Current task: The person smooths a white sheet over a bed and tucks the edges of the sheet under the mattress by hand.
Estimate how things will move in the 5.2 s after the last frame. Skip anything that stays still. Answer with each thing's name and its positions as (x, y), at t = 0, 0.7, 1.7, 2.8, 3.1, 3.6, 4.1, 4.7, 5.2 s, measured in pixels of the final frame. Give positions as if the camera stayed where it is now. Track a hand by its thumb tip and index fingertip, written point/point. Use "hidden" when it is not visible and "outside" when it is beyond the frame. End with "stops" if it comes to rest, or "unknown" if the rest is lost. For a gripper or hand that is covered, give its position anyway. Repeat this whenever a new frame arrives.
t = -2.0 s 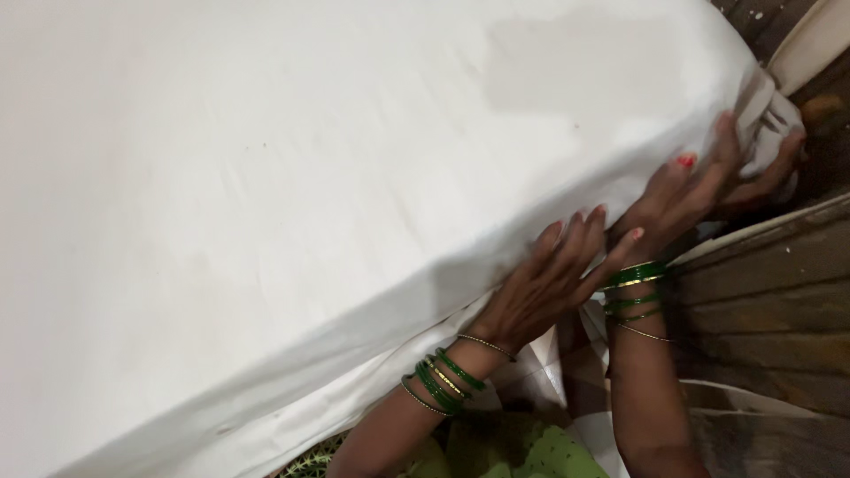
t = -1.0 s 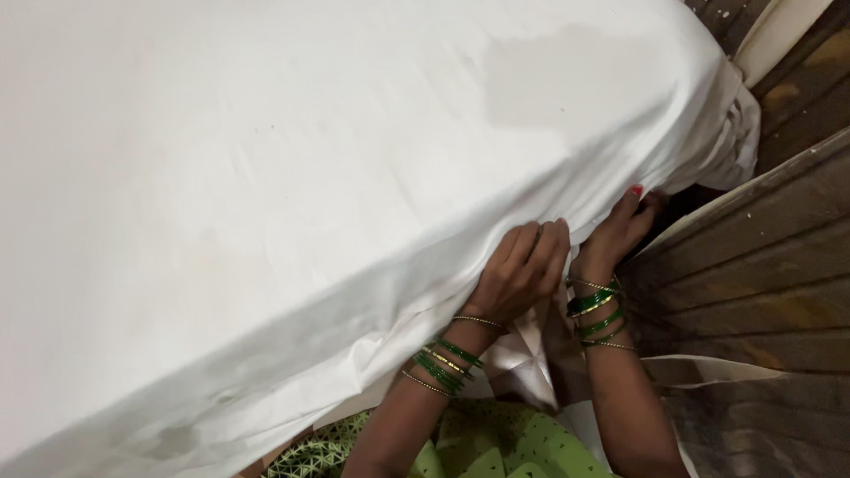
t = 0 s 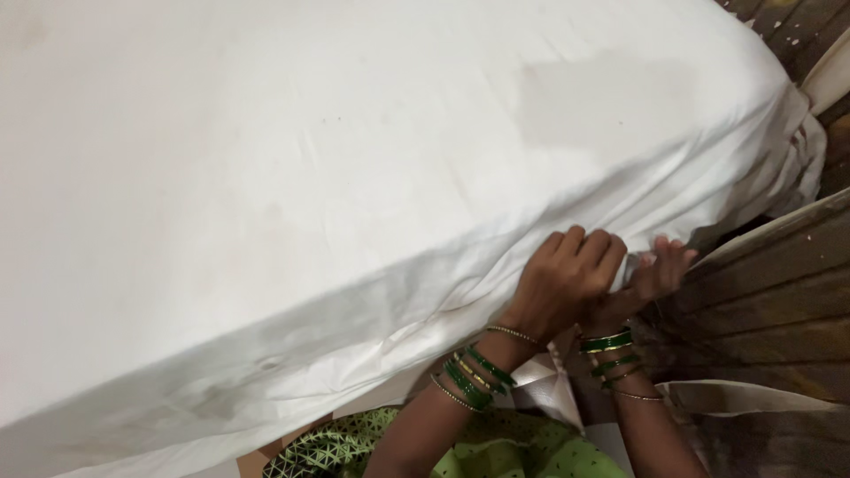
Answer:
white bed sheet: (339, 166) (329, 162) (311, 173) (208, 270) (204, 279) (203, 287) (209, 291) (199, 285) (194, 274)
left hand: (605, 258)/(605, 246) (514, 297)/(515, 291) (502, 301)/(496, 300) (400, 335)/(391, 342) (411, 373)/(390, 327) (414, 361)/(406, 337) (397, 357)/(387, 350) (319, 367)/(313, 378) (352, 406)/(312, 377)
right hand: (585, 250)/(635, 244) (601, 245)/(620, 251) (508, 300)/(517, 287) (490, 331)/(522, 314) (468, 337)/(495, 317) (401, 362)/(413, 327) (419, 338)/(406, 318) (399, 389)/(419, 348) (342, 385)/(340, 366)

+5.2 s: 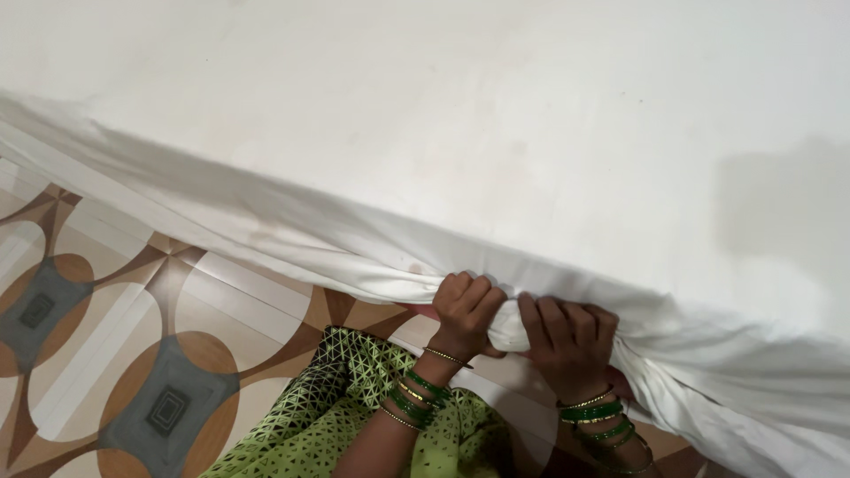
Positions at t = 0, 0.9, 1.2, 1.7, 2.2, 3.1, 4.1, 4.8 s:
white bed sheet: (452, 159) (386, 157) (364, 154) (351, 156) (377, 149) (366, 142) (375, 171) (382, 171)
left hand: (525, 336)/(501, 292) (420, 245)/(419, 244) (431, 239)/(424, 244) (432, 255)/(425, 258) (382, 249)/(379, 249) (399, 241)/(397, 236) (400, 259)/(398, 251) (386, 241)/(388, 238)
right hand: (518, 314)/(526, 297) (445, 299)/(485, 277) (468, 289)/(489, 272) (433, 283)/(430, 253) (422, 268)/(434, 264) (399, 254)/(393, 237) (424, 284)/(449, 274) (427, 286)/(447, 267)

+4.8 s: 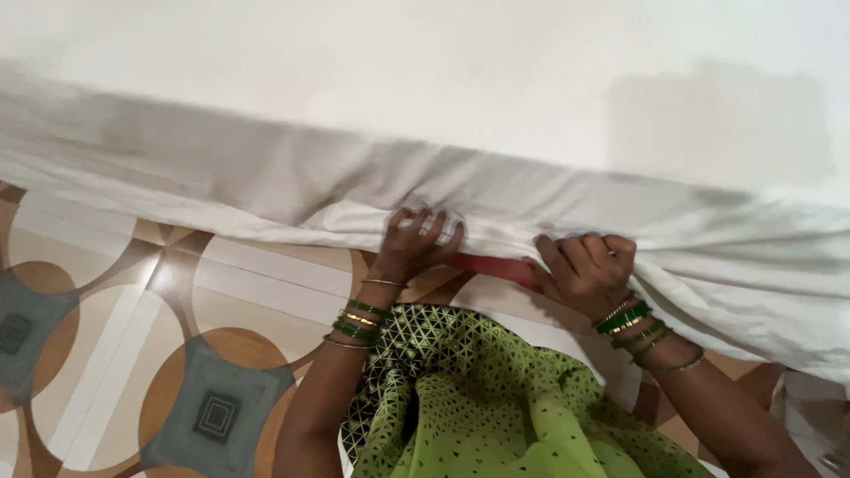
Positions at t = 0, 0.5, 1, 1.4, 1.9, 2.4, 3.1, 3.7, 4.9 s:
white bed sheet: (445, 133) (411, 126) (411, 132) (441, 118) (470, 119) (461, 130) (440, 140) (409, 148) (525, 146)
left hand: (451, 218)/(461, 215) (442, 230)/(439, 232) (432, 225)/(434, 221) (475, 243)/(480, 240) (512, 249)/(523, 232) (516, 239)/(518, 222) (491, 245)/(494, 228) (434, 281)/(418, 264) (511, 383)/(512, 348)
right hand: (520, 265)/(542, 240) (462, 268)/(488, 229) (478, 253)/(480, 232) (588, 260)/(570, 227) (577, 256)/(576, 234) (566, 265)/(560, 244) (522, 261)/(516, 227) (470, 293)/(440, 215) (535, 397)/(524, 361)

